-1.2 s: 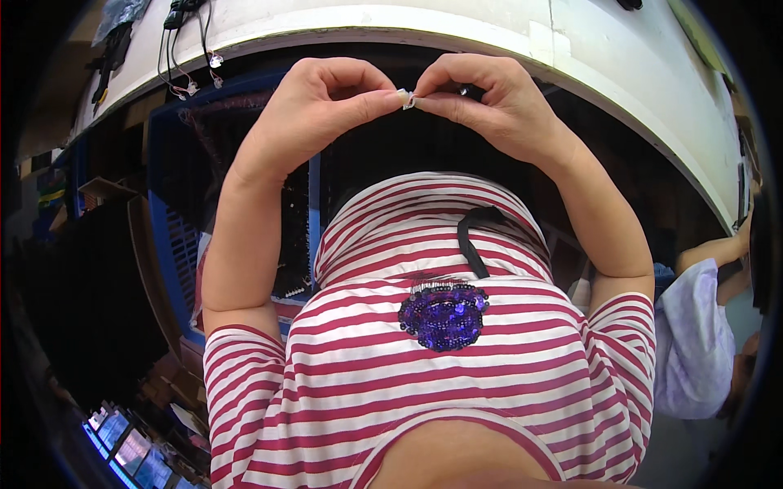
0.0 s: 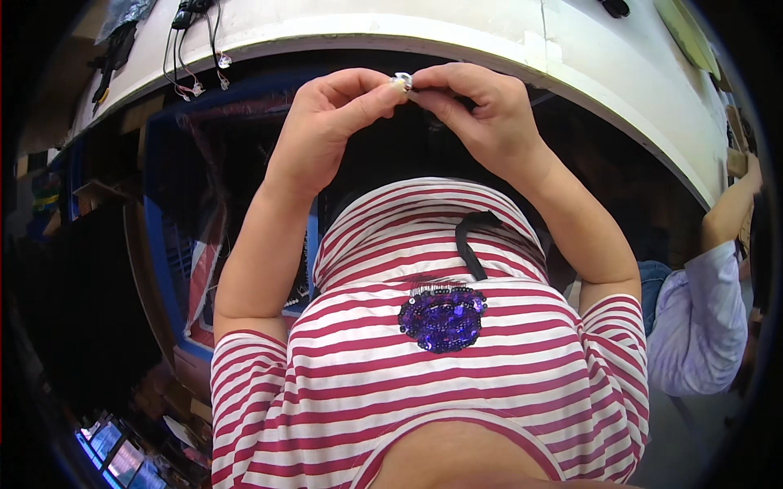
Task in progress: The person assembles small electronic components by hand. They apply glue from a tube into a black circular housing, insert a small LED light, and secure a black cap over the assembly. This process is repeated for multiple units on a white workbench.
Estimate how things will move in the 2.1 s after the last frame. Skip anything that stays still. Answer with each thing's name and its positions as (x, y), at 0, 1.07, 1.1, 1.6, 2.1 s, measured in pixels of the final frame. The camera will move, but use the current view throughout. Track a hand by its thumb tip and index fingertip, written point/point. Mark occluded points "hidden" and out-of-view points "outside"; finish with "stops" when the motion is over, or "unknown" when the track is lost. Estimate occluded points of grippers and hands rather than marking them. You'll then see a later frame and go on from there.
small silver LED light: (403, 82) (355, 40) (355, 37) (365, 71) (375, 95)
black circular housing: hidden (354, 43) (354, 39) (365, 73) (375, 93)
white glue tube: hidden outside outside (426, 91) (432, 122)
left hand: (396, 97)/(398, 90) (412, 48)/(396, 38) (411, 45)/(395, 34) (414, 79)/(411, 59) (425, 109)/(425, 87)
right hand: (423, 95)/(416, 79) outside outside (424, 65)/(429, 66) (424, 95)/(441, 105)

